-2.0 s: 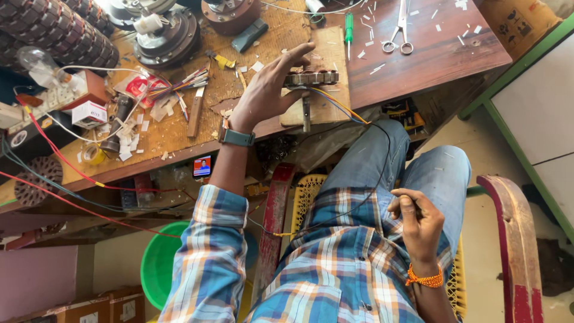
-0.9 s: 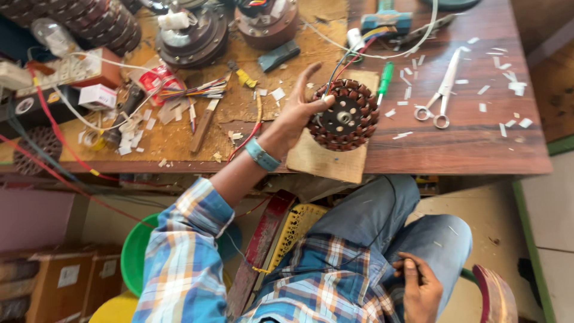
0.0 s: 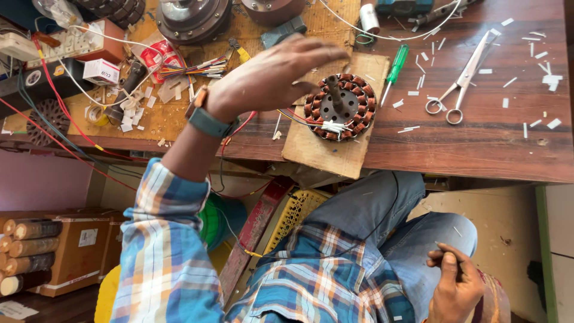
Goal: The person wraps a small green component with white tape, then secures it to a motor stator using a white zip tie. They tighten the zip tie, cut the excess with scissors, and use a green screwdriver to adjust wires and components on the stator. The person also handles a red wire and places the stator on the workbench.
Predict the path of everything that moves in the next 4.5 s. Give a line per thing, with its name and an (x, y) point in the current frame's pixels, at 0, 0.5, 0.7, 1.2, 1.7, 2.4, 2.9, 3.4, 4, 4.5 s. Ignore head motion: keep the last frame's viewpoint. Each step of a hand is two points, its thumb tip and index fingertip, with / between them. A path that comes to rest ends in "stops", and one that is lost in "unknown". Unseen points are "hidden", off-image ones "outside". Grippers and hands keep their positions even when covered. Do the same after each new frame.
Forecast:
left hand: (324, 86)/(352, 48) (267, 40)/(260, 15) (245, 77)/(253, 79) (281, 139)/(264, 93) (282, 130)/(279, 116) (280, 152)/(285, 141) (289, 159)/(280, 159) (265, 145)/(268, 155) (197, 34)/(174, 36) (176, 30)/(164, 30)
right hand: (448, 254)/(441, 248) (445, 248)/(435, 243) (442, 236)/(433, 228) (358, 183)/(352, 173) (288, 131)/(288, 120) (302, 142)/(301, 141) (299, 153)/(299, 149) (288, 167)/(279, 155) (339, 176)/(340, 173) (361, 196)/(358, 191)

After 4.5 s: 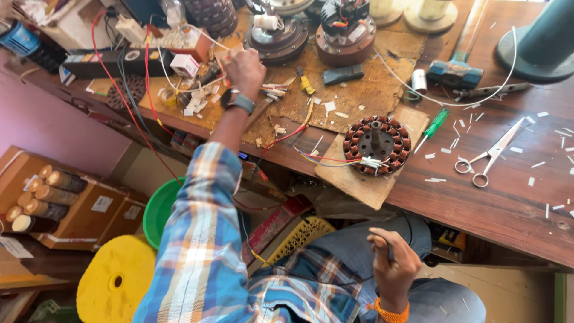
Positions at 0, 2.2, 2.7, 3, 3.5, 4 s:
copper-wound motor stator with shaft and leads: (377, 145) (377, 145) (377, 145) (377, 145) (377, 145) (386, 154)
short red wire: hidden hidden (428, 306) (440, 322) outside outside

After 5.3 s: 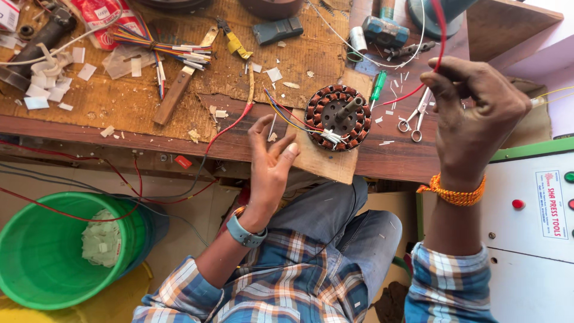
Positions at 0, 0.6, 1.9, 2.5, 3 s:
short red wire: (438, 61) (447, 103) (446, 92) (417, 91) (389, 104)
left hand: (297, 148)/(274, 115) (321, 143)/(322, 117) (318, 165)/(320, 147) (334, 161)/(341, 143) (331, 160)/(339, 144)
right hand: (421, 70)/(435, 64) (424, 89)/(435, 92) (431, 82)/(443, 85) (424, 62)/(431, 64) (399, 81)/(406, 84)

